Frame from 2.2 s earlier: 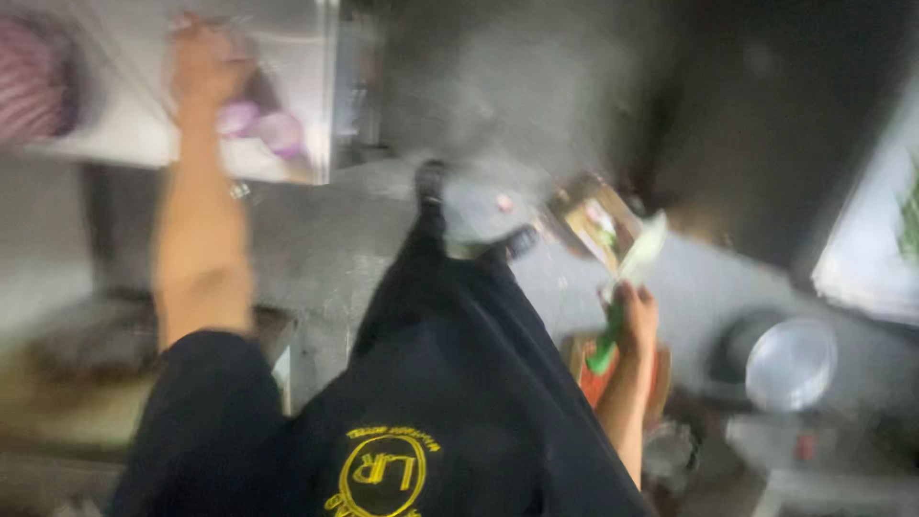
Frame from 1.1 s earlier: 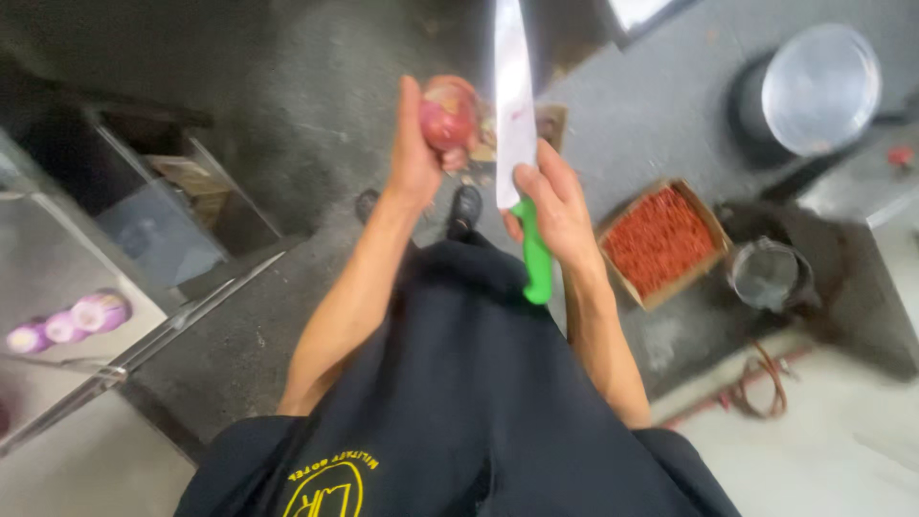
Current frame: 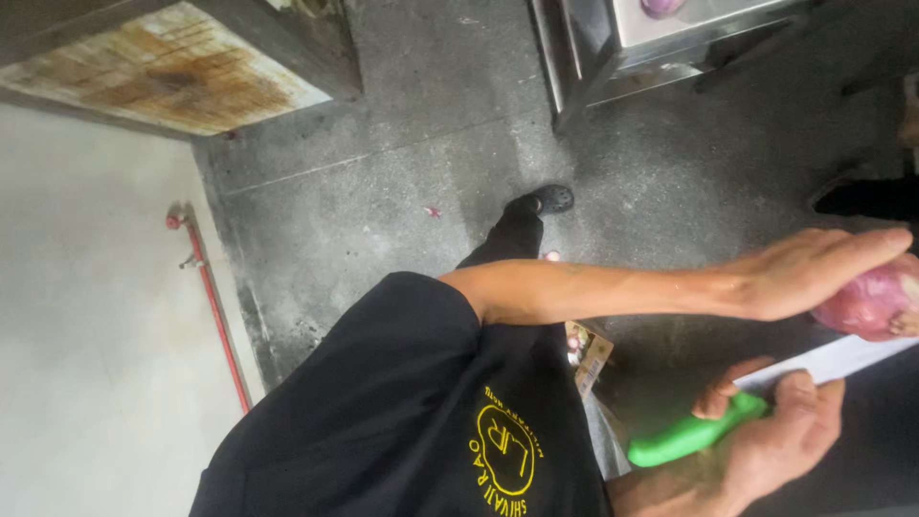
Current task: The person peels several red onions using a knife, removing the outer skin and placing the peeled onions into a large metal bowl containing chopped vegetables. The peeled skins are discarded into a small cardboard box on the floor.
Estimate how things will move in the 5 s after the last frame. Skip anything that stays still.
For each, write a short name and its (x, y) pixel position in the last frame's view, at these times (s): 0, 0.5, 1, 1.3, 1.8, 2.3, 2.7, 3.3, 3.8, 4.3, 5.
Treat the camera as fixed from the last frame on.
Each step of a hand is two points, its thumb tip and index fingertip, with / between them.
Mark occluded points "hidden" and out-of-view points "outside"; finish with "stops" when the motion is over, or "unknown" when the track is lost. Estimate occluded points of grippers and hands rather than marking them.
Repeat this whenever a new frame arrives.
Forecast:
green-handled chef's knife: (783, 382) (701, 255) (704, 274) (714, 294) (733, 323) (712, 310) (696, 309) (652, 273) (726, 320) (779, 306) (768, 290)
red onion: (866, 299) (698, 208) (702, 221) (711, 217) (682, 261) (676, 268) (682, 250) (673, 218) (710, 241) (720, 271) (721, 266)
left hand: (892, 260)/outside (680, 163)/(703, 170) (704, 180)/(720, 199) (701, 260)/(729, 193) (702, 246)/(708, 250) (677, 206)/(705, 272) (683, 195)/(715, 246) (669, 164)/(699, 209) (696, 217)/(739, 196) (700, 304)/(741, 242) (698, 312)/(738, 254)
right hand: (813, 379)/(786, 359) (680, 272)/(664, 251) (691, 307)/(670, 290) (699, 306)/(703, 314) (711, 341)/(710, 346) (695, 325)/(685, 307) (692, 319)/(676, 298) (647, 287)/(628, 282) (710, 326)/(708, 336) (710, 304)/(756, 314) (707, 297)/(753, 302)

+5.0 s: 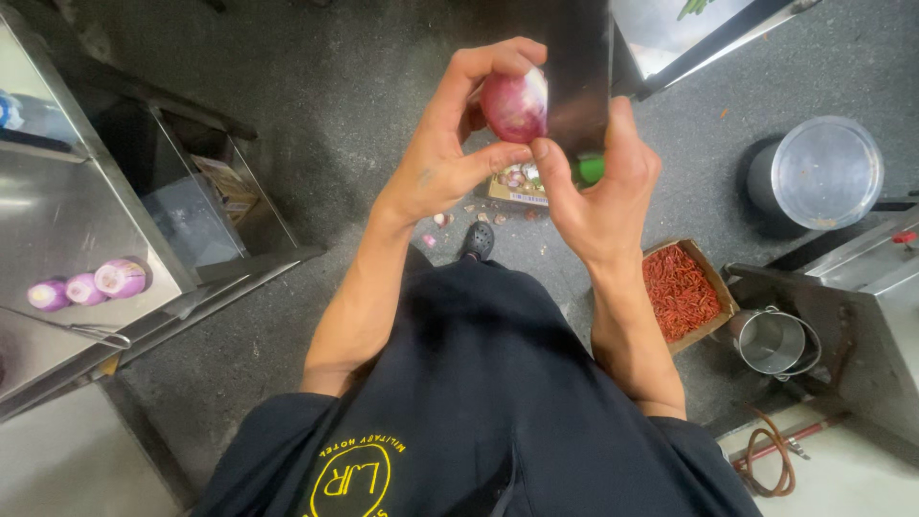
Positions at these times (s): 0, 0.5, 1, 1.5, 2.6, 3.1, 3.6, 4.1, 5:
green-handled chef's knife: (580, 93) (574, 95) (592, 79) (575, 92) (562, 84) (595, 82) (554, 95) (578, 92) (549, 112)
red onion: (515, 105) (501, 91) (513, 99) (513, 99) (506, 106) (486, 90) (483, 98) (488, 106) (490, 166)
left hand: (533, 159)/(515, 83) (500, 118)/(491, 61) (518, 128)/(512, 70) (520, 127)/(504, 73) (507, 128)/(504, 80) (493, 106)/(485, 88) (490, 124)/(478, 82) (485, 138)/(483, 86) (483, 192)/(492, 148)
right hand: (539, 139)/(578, 114) (557, 152)/(563, 133) (523, 126)/(581, 84) (543, 116)/(555, 92) (539, 105)/(554, 99) (574, 102)/(598, 103) (561, 116)/(576, 123) (552, 130)/(567, 110) (515, 198)/(560, 142)

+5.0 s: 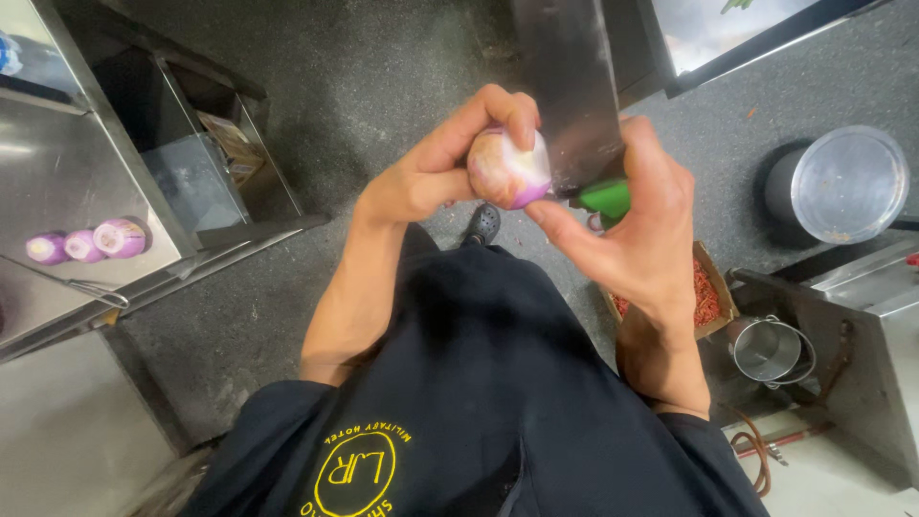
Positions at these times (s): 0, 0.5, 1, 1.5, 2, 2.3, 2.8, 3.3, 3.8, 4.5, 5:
green-handled chef's knife: (577, 115) (574, 128) (576, 119) (598, 107) (555, 105) (625, 106) (610, 104) (612, 105) (641, 98) (633, 96) (646, 90)
red onion: (508, 167) (509, 173) (503, 98) (530, 136) (521, 141) (529, 103) (540, 125) (544, 118) (540, 91) (555, 107) (536, 83)
left hand: (498, 193)/(512, 148) (520, 201)/(530, 149) (504, 140)/(509, 68) (517, 166)/(536, 123) (507, 164)/(532, 74) (522, 139)/(531, 67) (528, 163)/(551, 92) (537, 150)/(554, 77) (546, 122)/(534, 62) (542, 135)/(557, 75) (553, 118)/(525, 59)
right hand: (531, 203)/(586, 148) (531, 210)/(584, 174) (547, 183)/(574, 175) (547, 167)/(599, 131) (553, 174)/(579, 163) (572, 158)/(619, 147) (554, 160)/(610, 123) (571, 148)/(589, 112) (576, 137)/(624, 85) (567, 140)/(607, 83) (575, 127)/(625, 94)

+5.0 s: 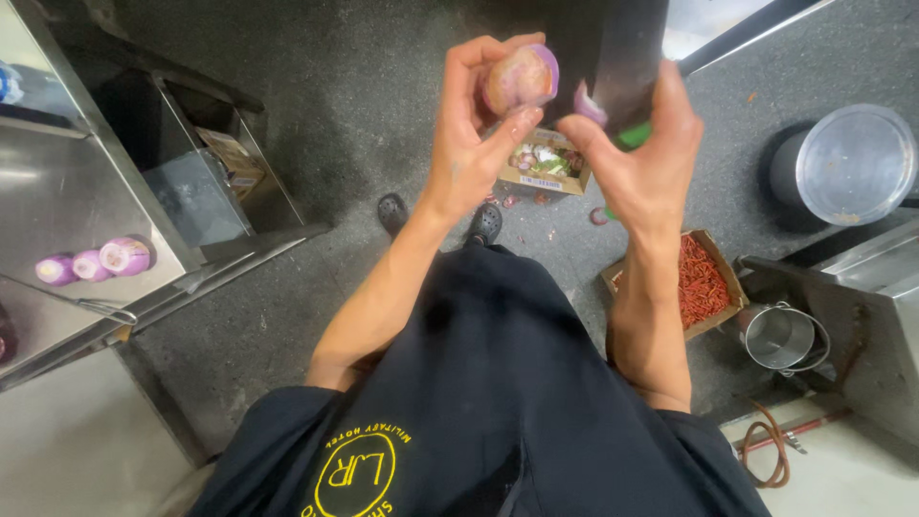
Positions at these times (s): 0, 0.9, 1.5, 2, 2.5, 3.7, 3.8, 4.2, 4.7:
green-handled chef's knife: (629, 83) (597, 93) (611, 83) (593, 88) (624, 87) (620, 77) (626, 84) (581, 82) (535, 79)
red onion: (520, 82) (534, 93) (523, 80) (528, 92) (519, 80) (514, 83) (521, 92) (521, 121) (512, 138)
left hand: (538, 116)/(507, 59) (552, 113)/(517, 77) (530, 111)/(509, 63) (554, 104)/(519, 82) (527, 100)/(513, 65) (519, 119)/(512, 45) (527, 124)/(509, 54) (514, 147)/(523, 115) (495, 163)/(526, 105)
right hand: (560, 124)/(609, 88) (573, 114)/(570, 83) (559, 118)/(588, 69) (551, 117)/(566, 80) (575, 121)/(592, 94) (587, 114)/(612, 100) (579, 128)/(608, 103) (530, 159)/(581, 106) (527, 166)/(584, 132)

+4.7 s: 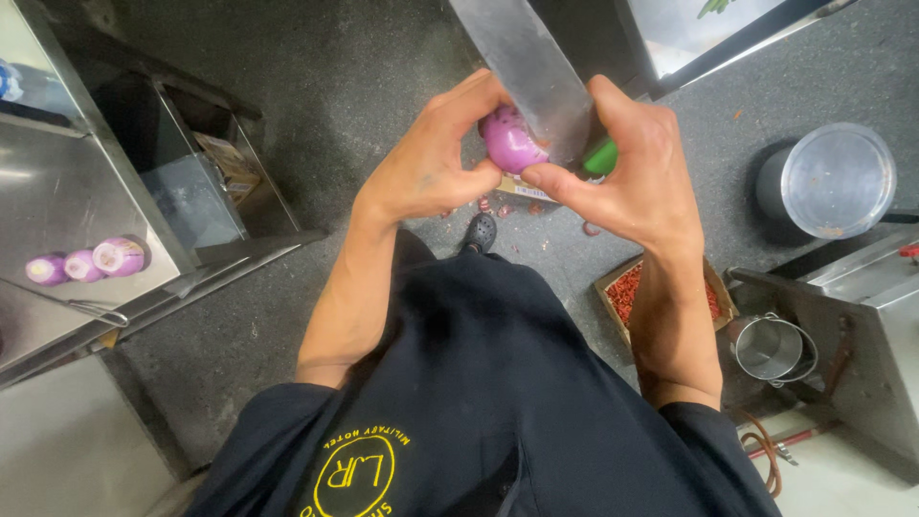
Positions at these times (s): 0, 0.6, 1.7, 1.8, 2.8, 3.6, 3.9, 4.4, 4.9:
green-handled chef's knife: (537, 83) (607, 84) (569, 65) (561, 66) (525, 63) (631, 62) (590, 65) (571, 75) (497, 194)
red onion: (514, 139) (511, 86) (526, 107) (522, 106) (499, 113) (491, 74) (502, 86) (415, 110) (187, 305)
left hand: (497, 164)/(528, 108) (508, 111)/(519, 62) (519, 140)/(540, 65) (528, 144)/(537, 64) (495, 91)/(523, 80) (464, 58)/(496, 34) (475, 69)/(513, 42) (392, 104)/(416, 72) (151, 291)/(153, 280)
right hand: (528, 167)/(583, 134) (578, 140)/(586, 112) (534, 132)/(570, 84) (543, 126)/(572, 92) (529, 133)/(577, 108) (594, 94)/(630, 89) (546, 110)/(588, 82) (551, 113)/(554, 83) (477, 204)/(486, 187)

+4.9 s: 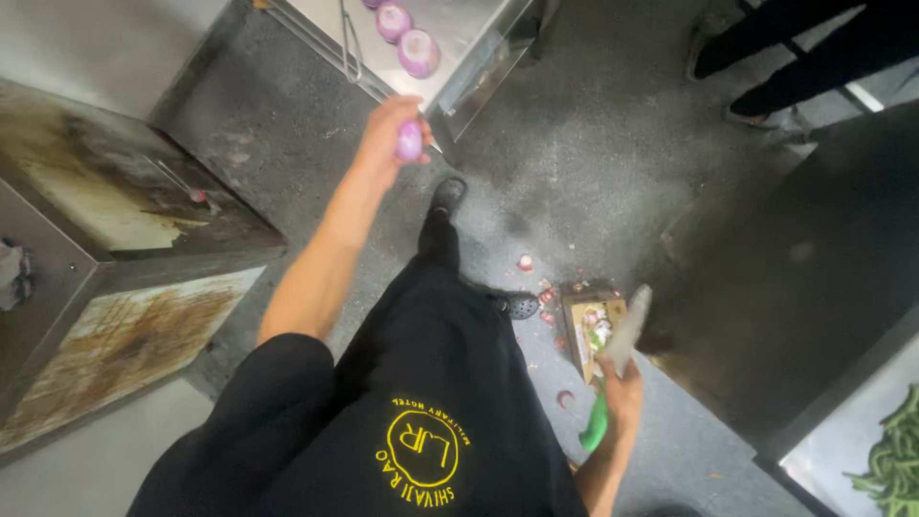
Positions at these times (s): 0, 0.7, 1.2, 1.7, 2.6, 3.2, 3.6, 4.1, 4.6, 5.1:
green-handled chef's knife: (615, 359) outside outside outside hidden hidden hidden hidden hidden hidden
red onion: (408, 139) (393, 17) outside outside (695, 515) outside outside outside outside outside
large peeled red onion: (418, 53) (418, 53) (416, 44) (494, 200) outside outside outside outside outside hidden
small peeled red onion: (392, 22) (392, 22) outside outside outside outside outside outside outside outside
small peeled red onion: (375, 1) (375, 1) outside outside outside outside outside outside outside outside
left hand: (412, 105)/(418, 98) (401, 65)/(422, 8) (409, 17)/outside outside (715, 508)/(685, 516) outside outside outside outside outside
right hand: (601, 348)/(612, 343) (460, 17)/outside (400, 59)/(402, 12) (498, 196)/(514, 171) outside outside outside outside outside outside

